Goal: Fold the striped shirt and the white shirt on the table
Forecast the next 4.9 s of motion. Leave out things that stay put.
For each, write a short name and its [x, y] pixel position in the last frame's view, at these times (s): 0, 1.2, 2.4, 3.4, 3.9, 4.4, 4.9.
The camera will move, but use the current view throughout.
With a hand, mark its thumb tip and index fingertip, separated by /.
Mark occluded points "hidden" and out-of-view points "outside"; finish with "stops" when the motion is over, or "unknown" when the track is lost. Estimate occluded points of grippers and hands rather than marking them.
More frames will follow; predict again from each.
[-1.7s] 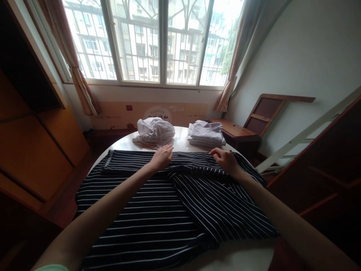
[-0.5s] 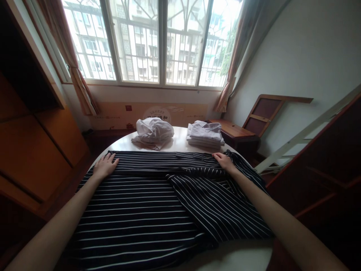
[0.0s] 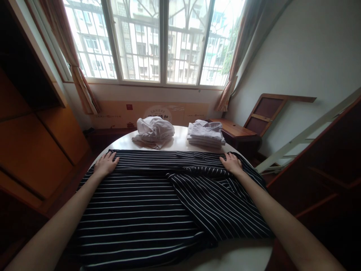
black shirt with white stripes: [172, 196] [172, 196] [172, 196] [171, 193] [173, 190] [171, 181] [173, 181]
left hand: [118, 157]/[114, 152] [119, 157]/[114, 152] [141, 246]/[152, 231] unknown
right hand: [220, 157]/[224, 154] [224, 159]/[223, 160] [230, 244]/[215, 222] [273, 223]/[248, 209] [270, 195]/[265, 197] [244, 172]/[242, 174] [241, 173]/[249, 181]

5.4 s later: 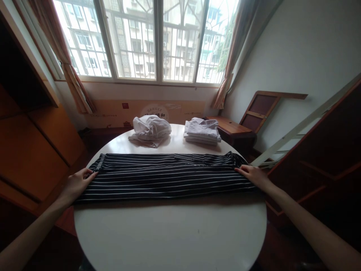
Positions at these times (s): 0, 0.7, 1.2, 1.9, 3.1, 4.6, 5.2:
black shirt with white stripes: [168, 176] [169, 174] [170, 175] [171, 174] hidden [200, 174] [201, 174]
left hand: [97, 171]/[93, 175] [176, 175]/[178, 166] [129, 165]/[128, 158] [105, 165]/[88, 166] unknown
right hand: [236, 168]/[242, 174] [179, 171]/[175, 165] [194, 170]/[190, 163] [202, 166]/[203, 159] stops

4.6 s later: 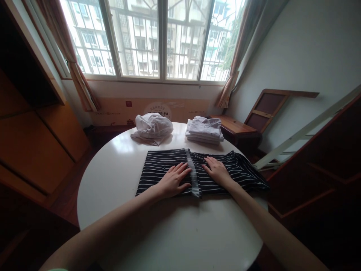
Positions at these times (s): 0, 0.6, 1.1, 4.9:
black shirt with white stripes: [200, 173] [201, 173] [200, 174] [174, 181]
left hand: [191, 185]/[193, 169] [198, 184]/[202, 178] [200, 175]/[198, 164] unknown

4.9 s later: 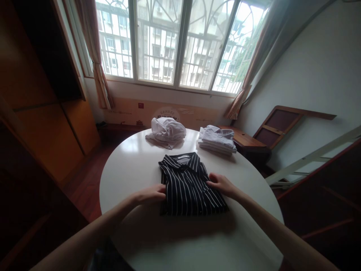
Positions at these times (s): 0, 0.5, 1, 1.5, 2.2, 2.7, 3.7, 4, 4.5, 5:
black shirt with white stripes: [189, 186] [191, 192] [192, 193] [190, 192] [189, 191] [189, 190] [192, 191] stops
right hand: [206, 181]/[212, 183] [214, 206]/[221, 212] [219, 198]/[218, 201] [209, 180]/[211, 185] [211, 183]/[213, 184] [212, 180]/[216, 186] [224, 218]/[218, 218] [225, 211]/[219, 210] [228, 220]/[219, 208] [229, 217]/[220, 214]

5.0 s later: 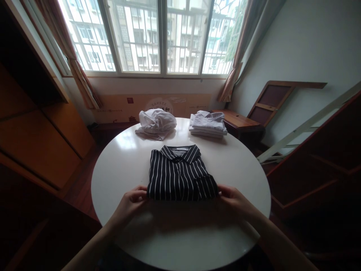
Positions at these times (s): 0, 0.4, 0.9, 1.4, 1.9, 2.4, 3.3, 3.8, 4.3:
black shirt with white stripes: [180, 175] [181, 175] [180, 175] [180, 177] [180, 176] [181, 176] [180, 179] [179, 181] [179, 182]
left hand: [151, 199]/[156, 198] [153, 195]/[157, 197] [151, 197]/[144, 202] [150, 207]/[151, 209] [148, 202]/[149, 205] [149, 201]/[150, 199] [153, 208]/[156, 205] [152, 199]/[151, 205] [151, 203]/[147, 207]
right hand: [215, 195]/[207, 194] [213, 196]/[210, 193] [213, 194]/[214, 192] [214, 197]/[209, 191] [215, 197]/[213, 198] [215, 197]/[213, 198] [215, 198]/[210, 195] [214, 192]/[219, 200] [212, 197]/[220, 202]

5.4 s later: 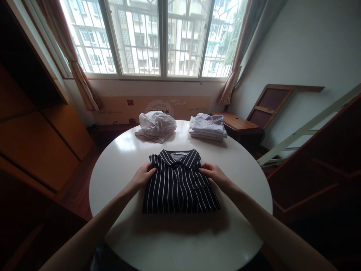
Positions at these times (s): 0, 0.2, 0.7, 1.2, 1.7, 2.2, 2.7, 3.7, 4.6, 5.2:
left hand: [158, 169]/[155, 171] [157, 166]/[153, 165] [159, 155]/[159, 158] [158, 156]/[159, 159] [158, 156]/[158, 158] [159, 156]/[159, 159] [159, 155]/[158, 158] [159, 149]/[157, 150] stops
right hand: [199, 169]/[200, 170] [201, 168]/[201, 168] [195, 159]/[195, 160] [199, 159]/[199, 158] [196, 152]/[197, 152] [195, 150]/[198, 157] [197, 153]/[196, 153] [196, 158]/[198, 155] [196, 152]/[198, 155] [193, 150]/[194, 151]

